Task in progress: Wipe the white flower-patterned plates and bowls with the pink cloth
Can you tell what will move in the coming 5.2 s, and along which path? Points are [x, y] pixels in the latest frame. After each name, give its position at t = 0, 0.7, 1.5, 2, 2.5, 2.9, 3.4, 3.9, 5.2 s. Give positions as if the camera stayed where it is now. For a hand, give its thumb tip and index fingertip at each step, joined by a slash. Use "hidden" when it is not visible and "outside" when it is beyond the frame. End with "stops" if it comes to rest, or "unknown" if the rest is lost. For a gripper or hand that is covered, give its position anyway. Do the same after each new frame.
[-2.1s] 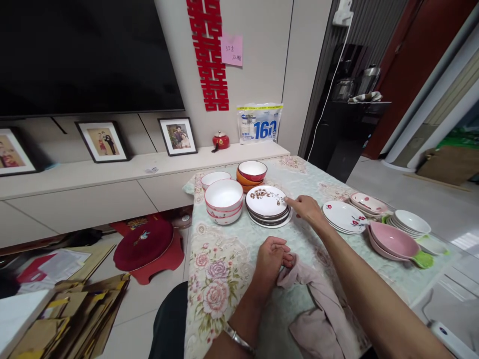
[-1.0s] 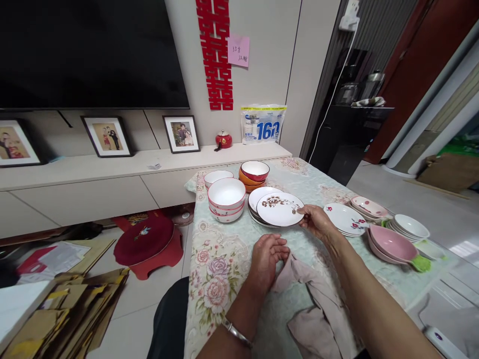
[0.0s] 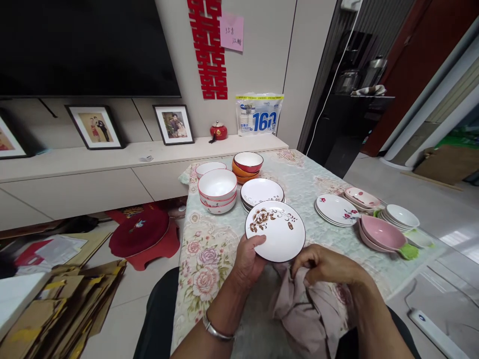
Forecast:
white plate with brown flowers: [275, 231] [286, 254] [287, 251] [279, 239] [275, 212] [266, 200] [262, 195] [262, 191] [262, 191]
pink cloth: [308, 304] [294, 255] [312, 283] [315, 281] [303, 265] [285, 242] [284, 240] [287, 242] [306, 272]
white flowered bowl with red rim and foot: [218, 185] [218, 185] [218, 185] [218, 185] [218, 185] [218, 185] [217, 182] [217, 182] [284, 243]
left hand: [267, 238]/[263, 217] [281, 261]/[284, 234] [278, 265]/[282, 229] [270, 251]/[267, 221] [251, 220]/[263, 218] [253, 225]/[250, 221] [230, 195]/[230, 190] [229, 196]/[231, 200] [277, 237]/[272, 222]
right hand: [304, 284]/[292, 280] [289, 235]/[283, 230] [295, 236]/[292, 237] [298, 228]/[295, 236] [290, 211]/[291, 216] [280, 204]/[281, 205] [279, 200]/[277, 201] [279, 204]/[282, 211] [294, 227]/[291, 228]

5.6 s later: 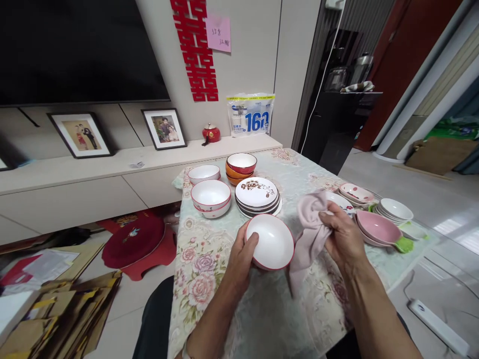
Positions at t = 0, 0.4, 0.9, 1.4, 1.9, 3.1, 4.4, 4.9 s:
pink cloth: [311, 231] [269, 237] [265, 229] [275, 234] [278, 235] [265, 232] [281, 237] [285, 240]
right hand: [317, 212]/[315, 202] [280, 237]/[275, 227] [262, 250]/[259, 256] [273, 267]/[268, 271] [278, 265]/[267, 274] [261, 263]/[247, 252] [273, 265]/[259, 264] [272, 265]/[258, 264]

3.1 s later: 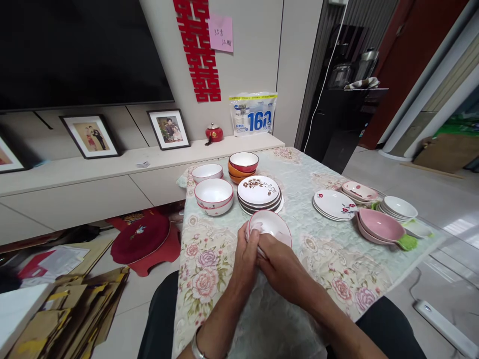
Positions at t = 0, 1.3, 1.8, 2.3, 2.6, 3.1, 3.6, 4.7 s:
pink cloth: [266, 228] [282, 234] [287, 237] [287, 238] [284, 237] [281, 233] [282, 237] [268, 227]
white flowered bowl with red rim and foot: [269, 235] [266, 235] [268, 235] [267, 235] [266, 237] [266, 237] [267, 237] [270, 249]
right hand: [262, 258]/[249, 248] [275, 261]/[260, 260] [273, 261]/[260, 260] [269, 259]/[253, 251] [273, 267]/[260, 267] [277, 267]/[265, 265] [279, 273]/[257, 266] [268, 242]/[261, 239]

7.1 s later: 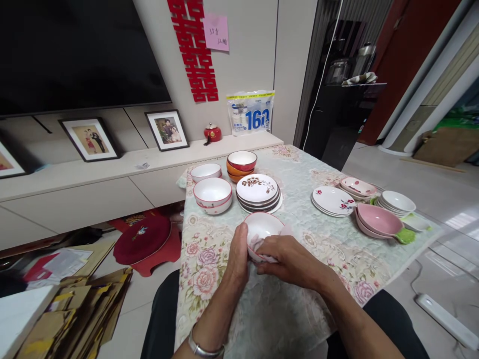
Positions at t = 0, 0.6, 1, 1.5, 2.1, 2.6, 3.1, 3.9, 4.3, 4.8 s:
pink cloth: [262, 247] [306, 257] [290, 215] [266, 216] [263, 212] [306, 231] [276, 227] [298, 224] [272, 215] [295, 221]
white flowered bowl with red rim and foot: hidden [280, 249] [280, 244] [274, 244] [268, 243] [283, 245] [278, 251] [285, 251] [271, 251] [278, 238]
right hand: [258, 268]/[262, 265] [287, 217]/[293, 233] [294, 208]/[291, 214] [264, 235]/[257, 223] [268, 232]/[259, 218] [292, 211]/[298, 221] [278, 224]/[275, 231] [291, 212]/[299, 227] [267, 234]/[259, 227] [290, 210]/[289, 216]

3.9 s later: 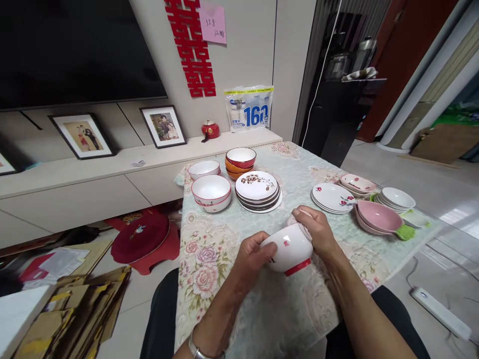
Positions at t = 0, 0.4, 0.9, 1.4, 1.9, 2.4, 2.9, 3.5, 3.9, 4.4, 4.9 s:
pink cloth: [299, 221] [273, 213] [296, 219] [278, 220] [283, 222] [277, 227] [289, 225] [305, 250] [310, 255] [311, 258] [292, 233]
white flowered bowl with red rim and foot: [287, 249] [272, 250] [279, 236] [284, 249] [287, 248] [286, 250] [287, 255] [278, 240] [280, 243] [284, 245] [281, 252]
left hand: [276, 244]/[271, 253] [271, 237]/[274, 237] [264, 233]/[265, 233] [271, 240]/[269, 251] [284, 257]/[280, 248] [283, 254]/[279, 251] [284, 251]/[277, 258] [268, 235]/[269, 241] [271, 238]/[270, 245] [275, 243]/[270, 251] [281, 249]/[279, 253]
right hand: [292, 210]/[300, 225] [268, 232]/[260, 225] [291, 207]/[290, 214] [287, 219]/[279, 223] [296, 209]/[300, 226] [284, 218]/[286, 231] [289, 214]/[298, 230] [298, 212]/[292, 214] [291, 222]/[304, 238] [290, 213]/[286, 219] [280, 226]/[278, 234]

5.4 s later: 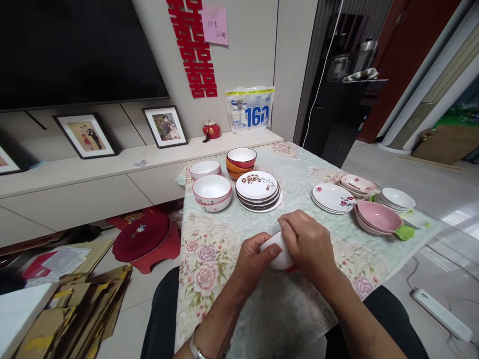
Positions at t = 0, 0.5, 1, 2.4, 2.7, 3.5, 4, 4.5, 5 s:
pink cloth: [276, 227] [319, 255] [336, 259] [317, 244] [290, 213] [329, 249] [308, 222] [304, 218] [309, 233]
white flowered bowl with red rim and foot: [280, 251] [290, 250] [275, 255] [269, 243] [283, 243] [290, 248] [294, 252] [286, 247] [287, 247]
left hand: [280, 246]/[278, 253] [278, 245]/[274, 252] [290, 257]/[283, 261] [274, 239]/[272, 240] [276, 242]/[275, 246] [288, 253]/[283, 255] [280, 248]/[273, 254] [277, 242]/[270, 249] [277, 245]/[270, 252]
right hand: [285, 221]/[280, 227] [296, 212]/[293, 219] [278, 234]/[275, 243] [272, 231]/[264, 224] [293, 212]/[285, 211] [275, 231]/[270, 232] [298, 206]/[292, 212] [294, 213]/[286, 212] [297, 207]/[289, 212]

